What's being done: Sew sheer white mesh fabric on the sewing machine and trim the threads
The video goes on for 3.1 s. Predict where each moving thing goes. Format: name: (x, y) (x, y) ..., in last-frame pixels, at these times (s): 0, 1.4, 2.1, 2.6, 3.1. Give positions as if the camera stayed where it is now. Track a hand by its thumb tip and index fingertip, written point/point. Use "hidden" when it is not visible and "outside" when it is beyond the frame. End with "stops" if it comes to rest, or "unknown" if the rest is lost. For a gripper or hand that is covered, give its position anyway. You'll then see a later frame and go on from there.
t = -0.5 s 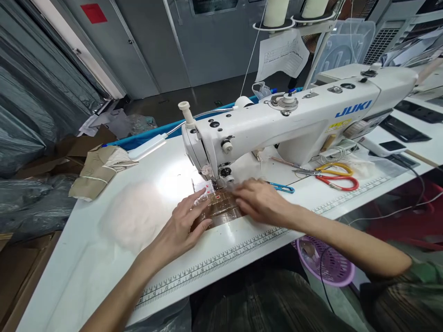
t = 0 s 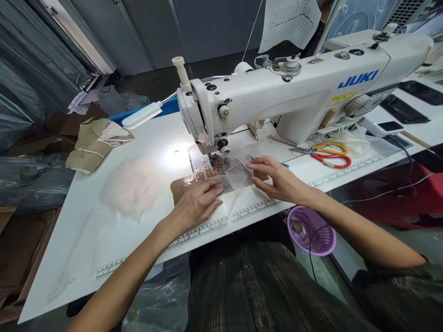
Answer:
sheer white mesh fabric piece: (238, 173) (198, 184) (199, 184) (198, 184) (194, 185)
left hand: (220, 200)/(224, 191) (191, 177)/(188, 182) (183, 172)/(189, 159) (194, 175)/(190, 178) (189, 176)/(187, 176)
right hand: (252, 182)/(243, 171) (206, 191)/(200, 192) (208, 178)/(198, 175) (208, 173)/(208, 172) (199, 186)/(201, 192)

